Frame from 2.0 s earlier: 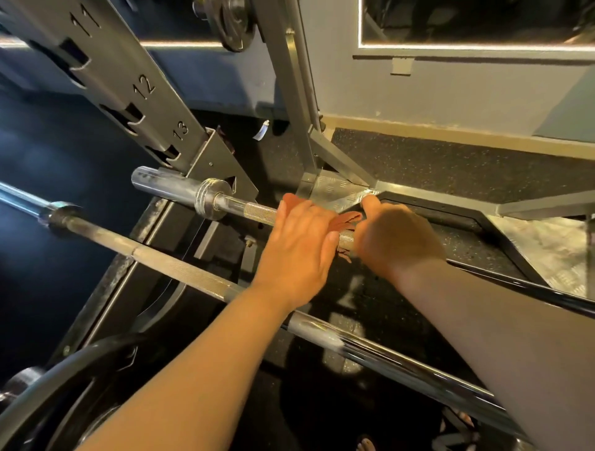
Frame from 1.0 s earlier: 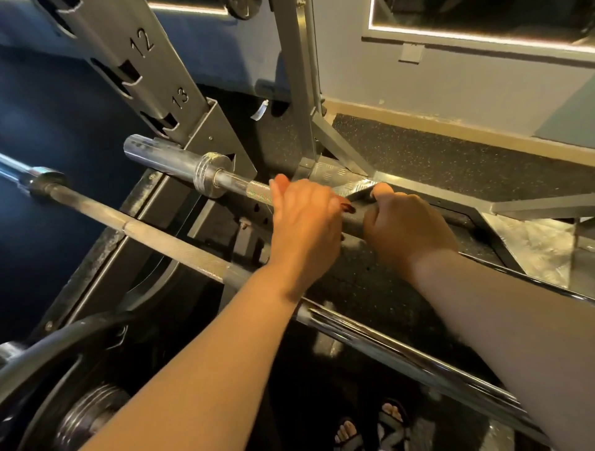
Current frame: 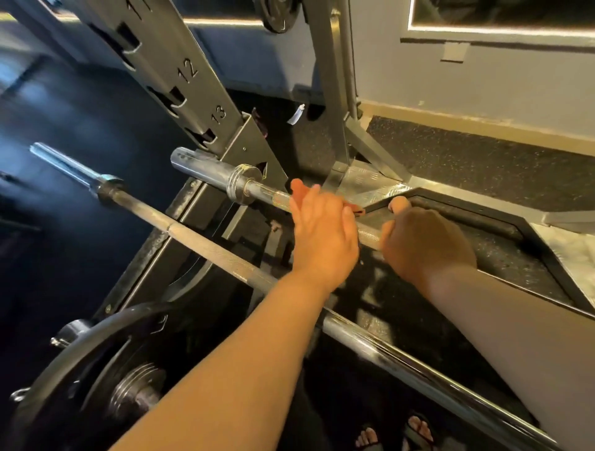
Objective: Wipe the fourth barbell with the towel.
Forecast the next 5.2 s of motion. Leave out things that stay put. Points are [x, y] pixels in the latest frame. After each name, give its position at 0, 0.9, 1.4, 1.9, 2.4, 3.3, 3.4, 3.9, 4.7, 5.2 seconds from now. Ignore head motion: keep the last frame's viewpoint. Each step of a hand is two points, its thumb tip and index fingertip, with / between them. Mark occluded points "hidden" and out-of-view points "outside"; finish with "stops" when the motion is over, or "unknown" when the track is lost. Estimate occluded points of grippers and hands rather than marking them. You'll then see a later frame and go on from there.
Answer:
orange-red towel: [319, 199] [270, 181] [264, 176] [257, 182] [255, 199] [273, 188] [276, 193] [287, 197] [285, 193] [281, 189]
left hand: [345, 210]/[350, 214] [283, 189]/[290, 179] [279, 186]/[268, 165] [287, 191]/[259, 194] [276, 196]/[279, 199] [301, 188]/[309, 200] [297, 196]/[304, 192] [297, 197]/[302, 189] [307, 198]/[303, 182] [289, 195]/[288, 180]
right hand: [391, 216]/[391, 218] [306, 195]/[321, 192] [305, 194]/[317, 191] [310, 202]/[319, 199] [311, 197]/[320, 198] [310, 198]/[319, 199] [307, 194]/[316, 199] [333, 186]/[332, 186] [356, 211]/[354, 189] [366, 211]/[357, 195]

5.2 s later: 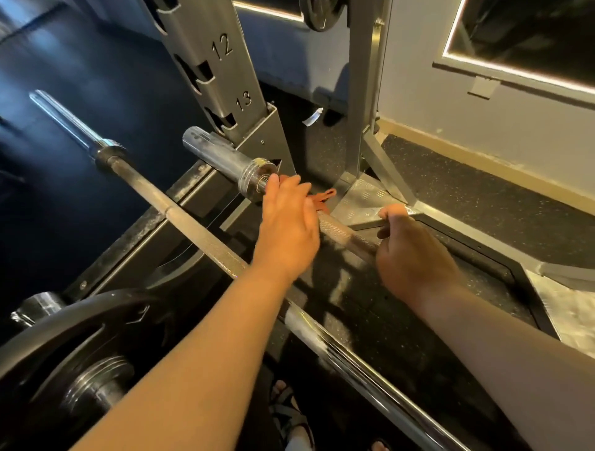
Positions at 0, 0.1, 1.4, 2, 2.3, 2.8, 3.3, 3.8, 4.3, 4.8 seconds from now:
orange-red towel: [297, 193] [304, 198] [325, 214] [285, 182] [325, 210] [317, 205] [299, 194] [303, 207] [337, 208] [334, 217]
left hand: [306, 201]/[307, 185] [330, 215]/[333, 200] [328, 251]/[323, 250] [315, 189]/[310, 211] [367, 242]/[367, 254] [365, 226]/[360, 239] [326, 216]/[288, 191] [324, 219]/[329, 220] [363, 227]/[355, 216] [349, 233]/[349, 216]
right hand: [385, 234]/[378, 216] [383, 233]/[378, 216] [382, 237]/[378, 227] [389, 239]/[379, 224] [374, 235]/[375, 228] [379, 237]/[377, 231] [383, 240]/[377, 228] [382, 243]/[376, 220] [382, 245]/[381, 219] [379, 250]/[378, 221]

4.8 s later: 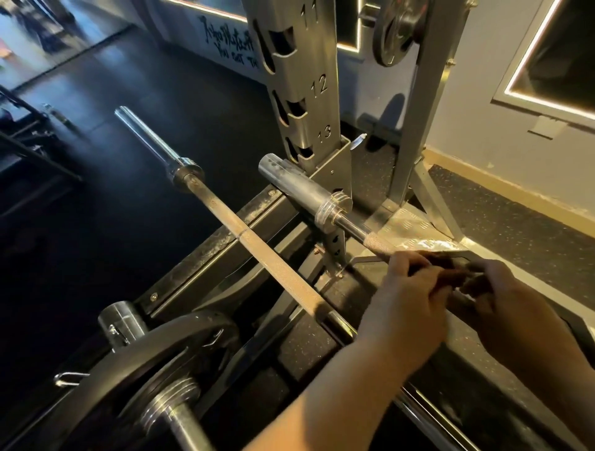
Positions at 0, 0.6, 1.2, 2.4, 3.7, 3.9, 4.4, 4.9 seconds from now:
orange-red towel: [423, 263] [319, 191] [293, 173] [280, 165] [304, 174] [302, 173] [307, 176] [296, 177]
left hand: [443, 284]/[438, 263] [324, 189]/[330, 183] [310, 172]/[321, 170] [294, 168]/[275, 153] [327, 195]/[332, 180] [326, 182]/[337, 191] [336, 186]/[349, 189] [339, 185]/[335, 201]
right hand: [463, 301]/[463, 269] [358, 229]/[357, 223] [354, 214]/[356, 219] [351, 212]/[355, 219] [353, 210]/[357, 222] [354, 221]/[358, 213] [351, 225]/[356, 215] [353, 212]/[359, 227]

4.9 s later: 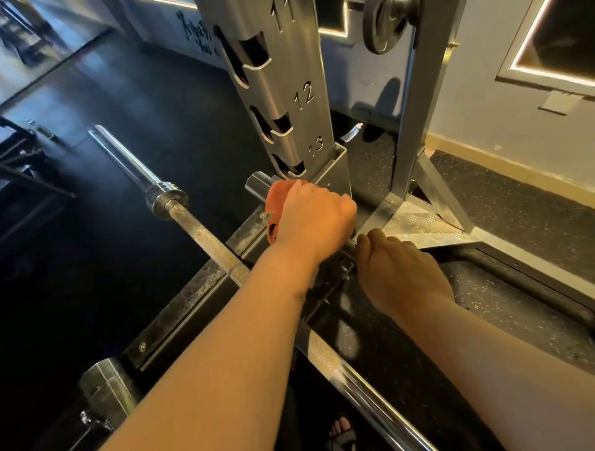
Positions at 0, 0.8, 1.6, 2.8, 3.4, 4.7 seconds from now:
orange-red towel: [288, 200] [304, 202] [294, 208] [304, 210] [331, 226] [388, 265]
left hand: [339, 206]/[335, 224] [326, 218]/[327, 207] [314, 214]/[306, 199] [332, 216]/[332, 212] [366, 242]/[371, 227] [436, 278]/[434, 268]
right hand: [358, 239]/[365, 253] [358, 262]/[364, 242] [360, 251]/[366, 236] [361, 238]/[367, 247] [369, 259]/[368, 251] [436, 298]/[438, 283]

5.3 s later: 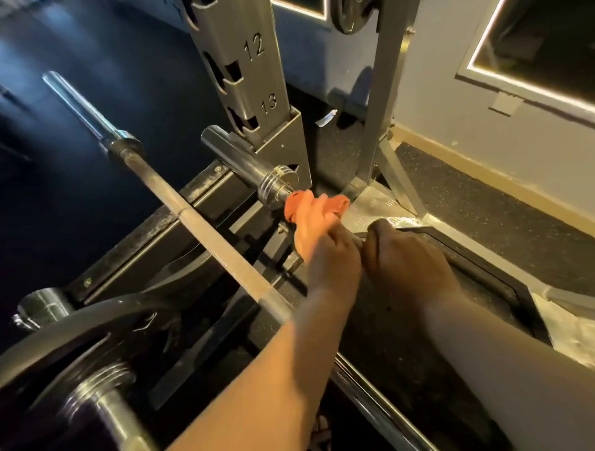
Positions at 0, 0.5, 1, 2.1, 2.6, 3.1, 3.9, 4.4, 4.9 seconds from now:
orange-red towel: [316, 206] [311, 218] [298, 207] [344, 245] [362, 257] [310, 219] [335, 233] [375, 264] [430, 306]
left hand: [329, 213]/[339, 207] [312, 210]/[323, 215] [299, 202]/[305, 206] [368, 253]/[347, 245] [387, 258]/[344, 244] [316, 217]/[307, 210] [342, 230]/[327, 227] [403, 266]/[360, 246] [472, 314]/[448, 276]
right hand: [360, 236]/[367, 240] [353, 264]/[352, 245] [379, 274]/[376, 273] [426, 312]/[413, 307] [422, 315]/[415, 293] [509, 369]/[473, 317] [503, 365]/[496, 376] [507, 377]/[491, 373] [519, 385]/[498, 322]

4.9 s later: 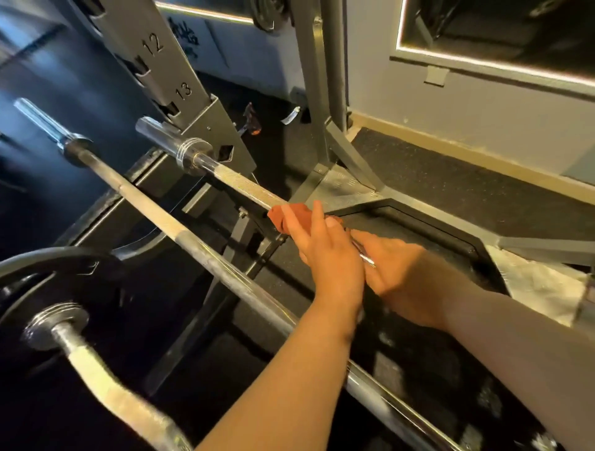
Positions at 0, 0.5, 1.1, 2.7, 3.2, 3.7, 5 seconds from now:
orange-red towel: [297, 219] [311, 226] [289, 211] [442, 296] [450, 305] [460, 315] [486, 329]
left hand: [326, 218]/[311, 194] [349, 232]/[332, 209] [317, 206]/[305, 195] [490, 299]/[415, 291] unknown
right hand: [357, 261]/[351, 223] [419, 279]/[403, 260] [427, 278]/[421, 282] [489, 331]/[484, 313] [519, 319]/[498, 301] [481, 338]/[471, 316] [491, 343]/[509, 327]

